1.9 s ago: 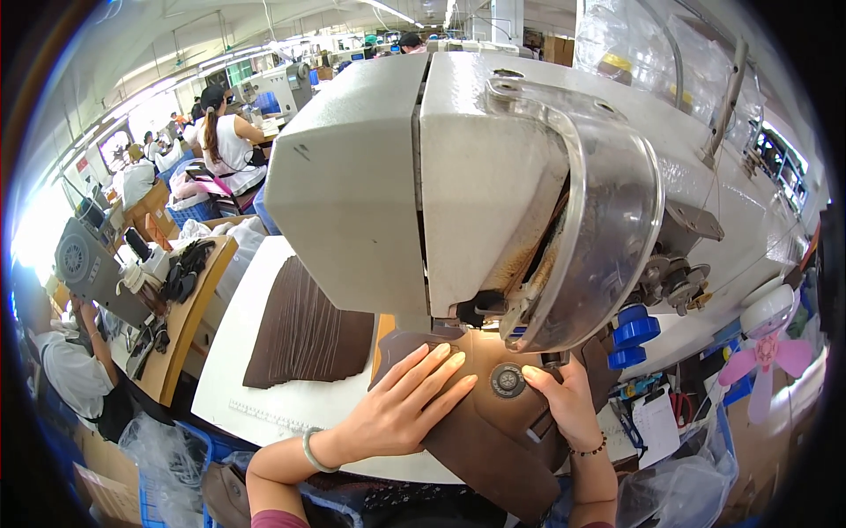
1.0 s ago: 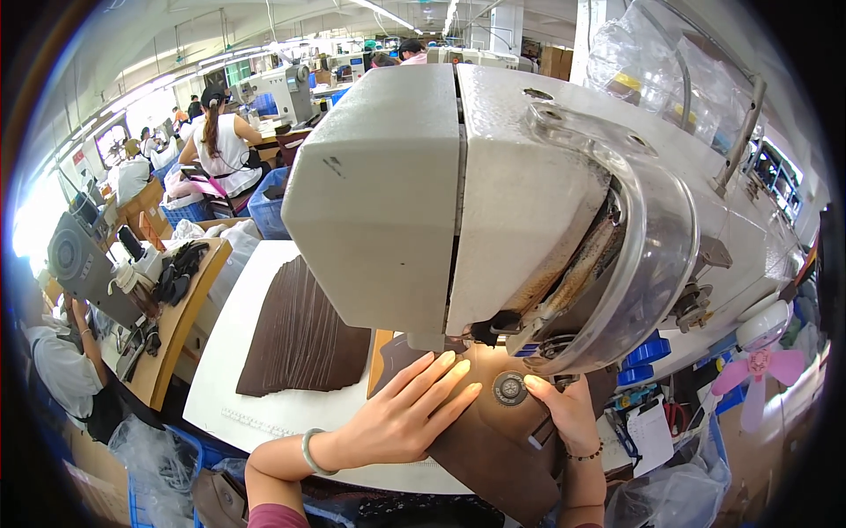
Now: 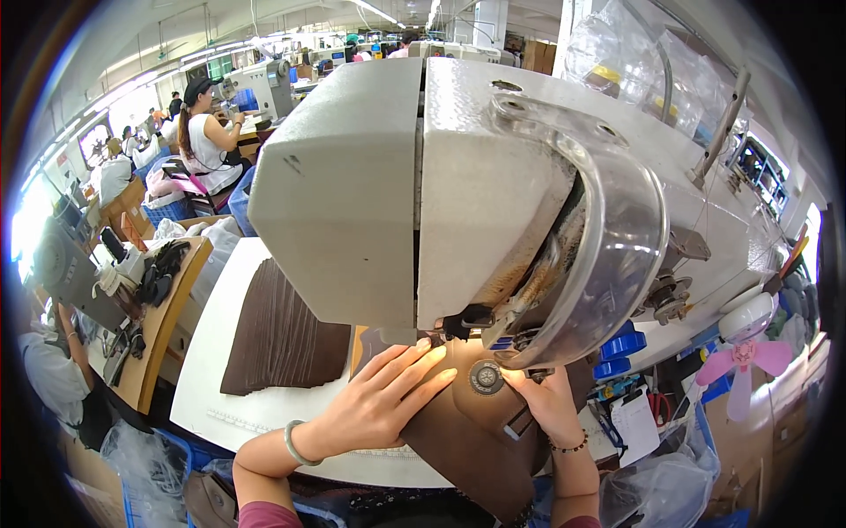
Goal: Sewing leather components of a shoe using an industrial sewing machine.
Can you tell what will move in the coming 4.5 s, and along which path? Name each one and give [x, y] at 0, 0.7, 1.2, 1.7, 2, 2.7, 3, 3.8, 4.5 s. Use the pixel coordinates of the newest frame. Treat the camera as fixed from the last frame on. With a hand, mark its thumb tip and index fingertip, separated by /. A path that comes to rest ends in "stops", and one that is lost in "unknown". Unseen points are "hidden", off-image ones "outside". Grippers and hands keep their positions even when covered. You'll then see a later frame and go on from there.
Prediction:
brown leather shoe upper with emblem and strip: [473, 417] [468, 428] [469, 423] [475, 412] [480, 406] [486, 397] [484, 400] [483, 403] [491, 400]
left hand: [414, 416]/[447, 371] [412, 410]/[429, 378] [419, 408]/[434, 388] [432, 404]/[441, 397] [432, 398]/[440, 388] [427, 382]/[443, 364] [432, 389]/[445, 365] [439, 401]/[447, 375] [439, 392]/[454, 380]
right hand: [507, 374]/[507, 351] [489, 393]/[480, 369] [489, 392]/[479, 365] [503, 369]/[503, 351] [504, 363]/[508, 345] [522, 349]/[515, 326] [526, 366]/[518, 337] [516, 356]/[526, 344] [527, 361]/[522, 336]

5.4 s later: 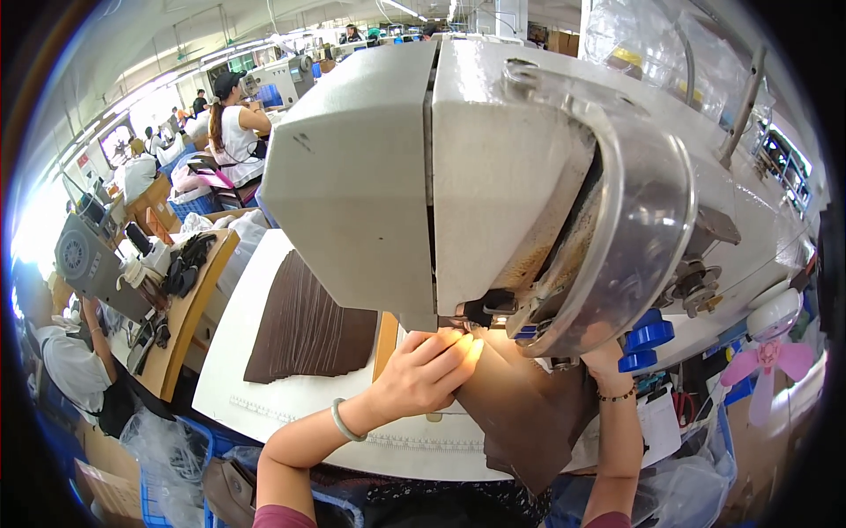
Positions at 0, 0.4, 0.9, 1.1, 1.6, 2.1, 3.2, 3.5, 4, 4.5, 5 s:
brown leather shoe upper with emblem and strip: [513, 387] [505, 391] [482, 390] [479, 387] [478, 395] [482, 388] [482, 375] [481, 375] [484, 378] [483, 364] [482, 374]
left hand: [452, 378]/[478, 348] [449, 392]/[474, 350] [442, 383]/[461, 348] [441, 376]/[461, 351] [448, 393]/[465, 380] [452, 391]/[465, 379] [435, 401]/[464, 373] [436, 397]/[462, 376] [438, 399]/[462, 379] [434, 387]/[458, 362] [429, 381]/[459, 353]
right hand: [563, 329]/[551, 313] [542, 347]/[542, 326] [530, 360]/[534, 340] [515, 364]/[516, 343] [510, 366]/[507, 354] [511, 363]/[511, 345] [515, 352]/[520, 332] [519, 345]/[513, 338] [521, 349]/[528, 331] [531, 339]/[535, 322] [534, 341]/[542, 316]

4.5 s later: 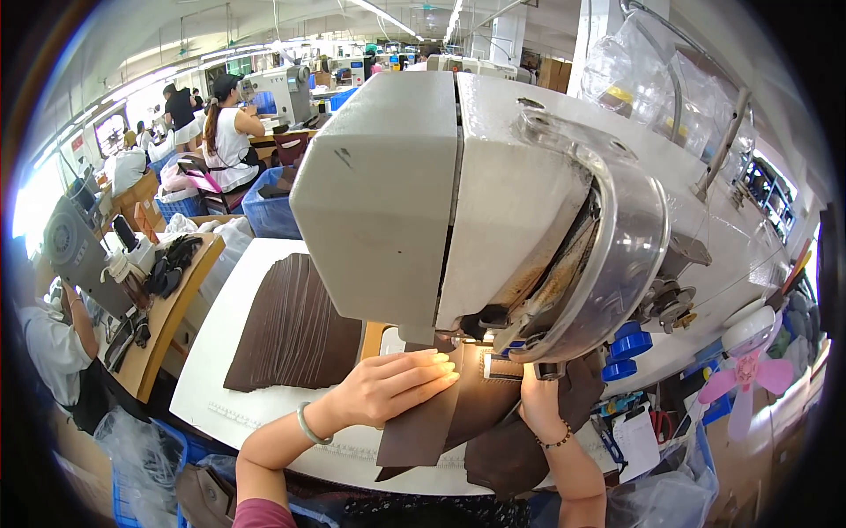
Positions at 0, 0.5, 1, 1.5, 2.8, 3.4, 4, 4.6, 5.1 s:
left hand: [421, 400]/[446, 376] [417, 394]/[447, 367] [417, 402]/[446, 375] [417, 402]/[445, 385] [428, 395]/[442, 397] [430, 400]/[444, 392] [428, 401]/[444, 394] [420, 392]/[441, 379] [426, 398]/[442, 393]
right hand: [515, 358]/[519, 342] [517, 360]/[525, 336] [500, 373]/[517, 339] [504, 372]/[506, 363] [517, 366]/[523, 344] [523, 357]/[525, 339] [520, 370]/[534, 349] [484, 398]/[489, 367] [486, 397]/[488, 370]

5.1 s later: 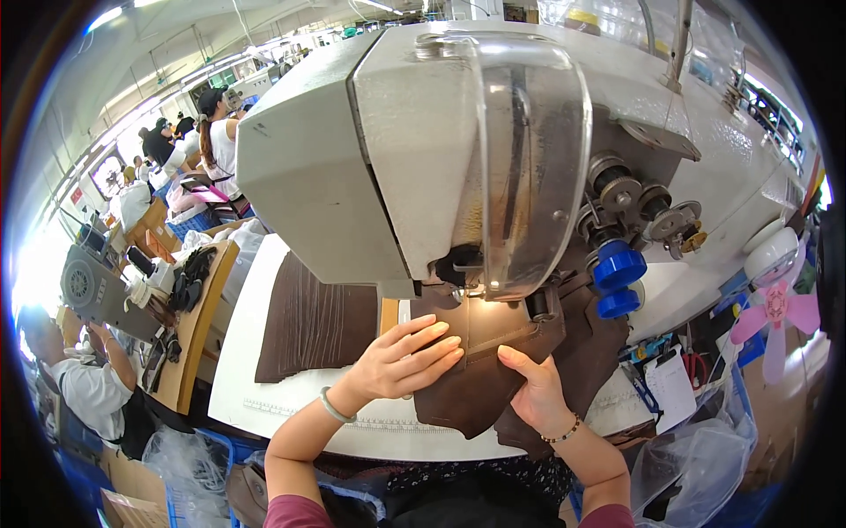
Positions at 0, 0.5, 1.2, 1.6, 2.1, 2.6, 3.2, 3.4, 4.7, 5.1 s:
left hand: [441, 360]/[455, 353] [446, 361]/[456, 355] [444, 353]/[454, 342] [442, 348]/[456, 336] [435, 345]/[453, 324] [440, 350]/[456, 322] [444, 349]/[460, 321] [440, 349]/[455, 320] [430, 343]/[458, 324] [427, 339]/[458, 318]
right hand: [502, 352]/[502, 323] [535, 363]/[535, 348] [502, 359]/[489, 347] [507, 353]/[490, 337] [552, 313]/[541, 299] [540, 298]/[533, 305] [546, 305]/[538, 313] [535, 304]/[535, 319] [511, 349]/[492, 324] [513, 343]/[489, 320]

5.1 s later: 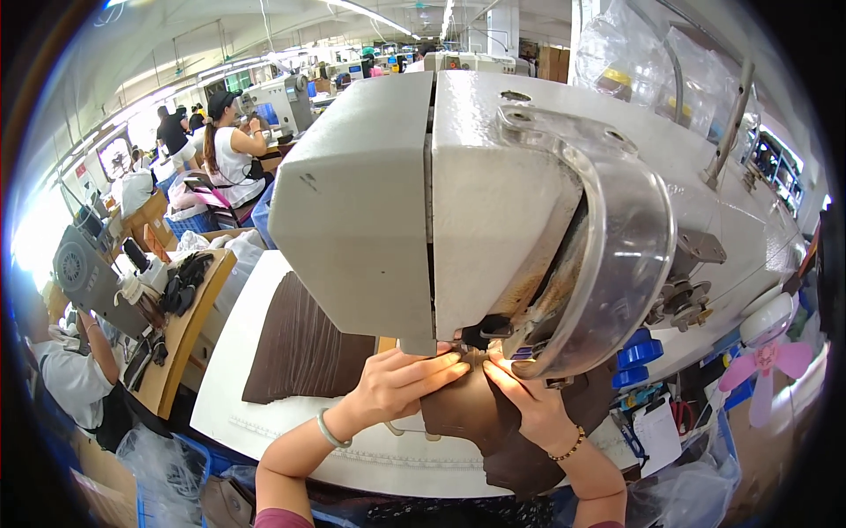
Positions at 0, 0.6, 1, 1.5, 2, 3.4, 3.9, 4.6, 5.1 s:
brown leather shoe upper with emblem and strip: [473, 393] [470, 392] [469, 391] [468, 387] [466, 381] [476, 370] stops
left hand: [429, 382]/[462, 365] [422, 380]/[460, 361] [418, 383]/[456, 363] [425, 375]/[455, 359] [433, 374]/[451, 351] [435, 385]/[457, 359] [438, 383]/[462, 361] [441, 380]/[462, 361] [446, 381]/[463, 363]
right hand: [510, 391]/[490, 368] [513, 386]/[492, 362] [509, 384]/[486, 362] [508, 381]/[487, 360] [515, 375]/[492, 353] [779, 327]/[783, 315] [796, 286]/[786, 275] [798, 289]/[787, 276] [742, 360]/[728, 362]

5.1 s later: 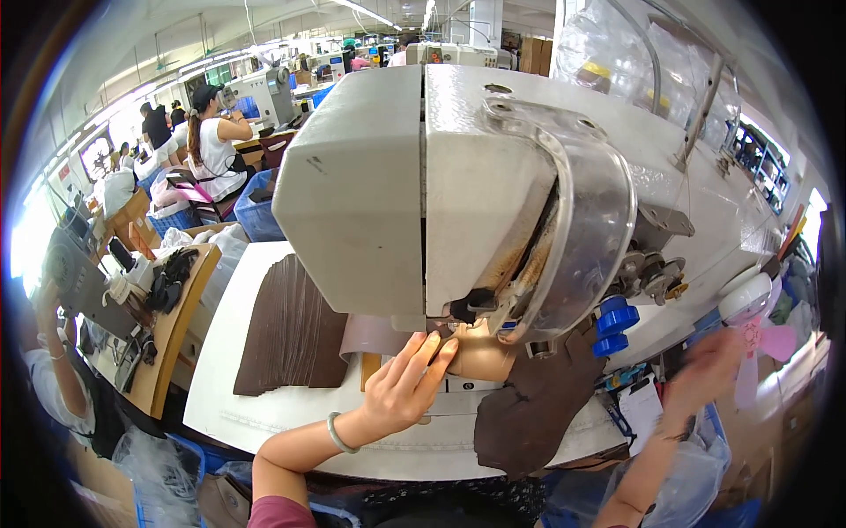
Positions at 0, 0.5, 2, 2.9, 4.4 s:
right hand: [727, 339]/[714, 341] [529, 309]/[524, 318] [492, 372]/[476, 361] [491, 371]/[484, 366] [501, 364]/[493, 353]

